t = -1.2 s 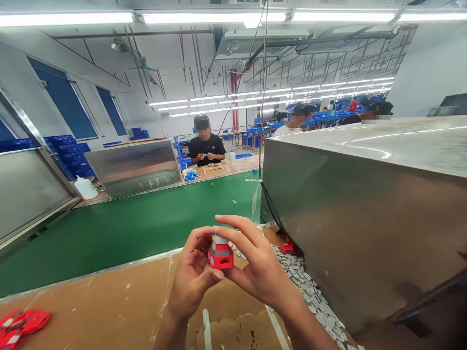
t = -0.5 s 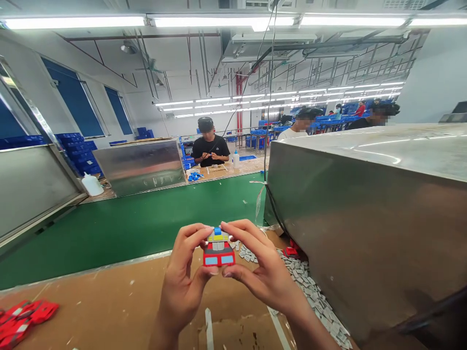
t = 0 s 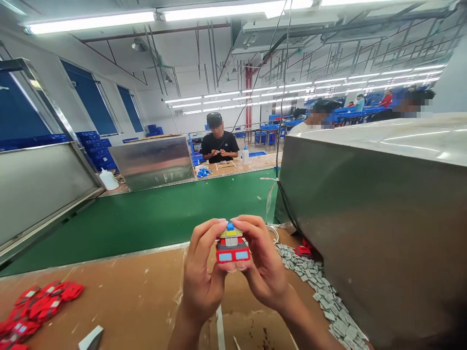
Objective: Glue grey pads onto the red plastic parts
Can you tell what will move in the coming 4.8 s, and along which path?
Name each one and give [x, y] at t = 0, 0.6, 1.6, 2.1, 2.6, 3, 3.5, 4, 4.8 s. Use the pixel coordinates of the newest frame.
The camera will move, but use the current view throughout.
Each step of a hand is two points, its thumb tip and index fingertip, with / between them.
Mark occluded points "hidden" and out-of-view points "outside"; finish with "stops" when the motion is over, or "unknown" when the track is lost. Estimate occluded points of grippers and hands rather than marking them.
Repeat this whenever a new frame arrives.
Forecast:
red toy vehicle with yellow and blue top: [232, 244] [238, 251] [263, 250] [264, 245] [270, 251] [270, 251] [274, 254] [270, 257] [263, 258]
left hand: [228, 262]/[226, 225] [234, 272]/[229, 232] [265, 264]/[258, 230] [268, 256]/[258, 229] [271, 264]/[263, 232] [268, 262]/[262, 232] [276, 272]/[266, 237] [283, 273]/[261, 232] [270, 263]/[256, 253]
right hand: [240, 264]/[233, 225] [249, 277]/[237, 230] [295, 230]/[262, 237] [289, 216]/[265, 233] [295, 228]/[271, 240] [305, 238]/[267, 240] [313, 236]/[273, 245] [300, 225]/[271, 245] [266, 233]/[265, 251]

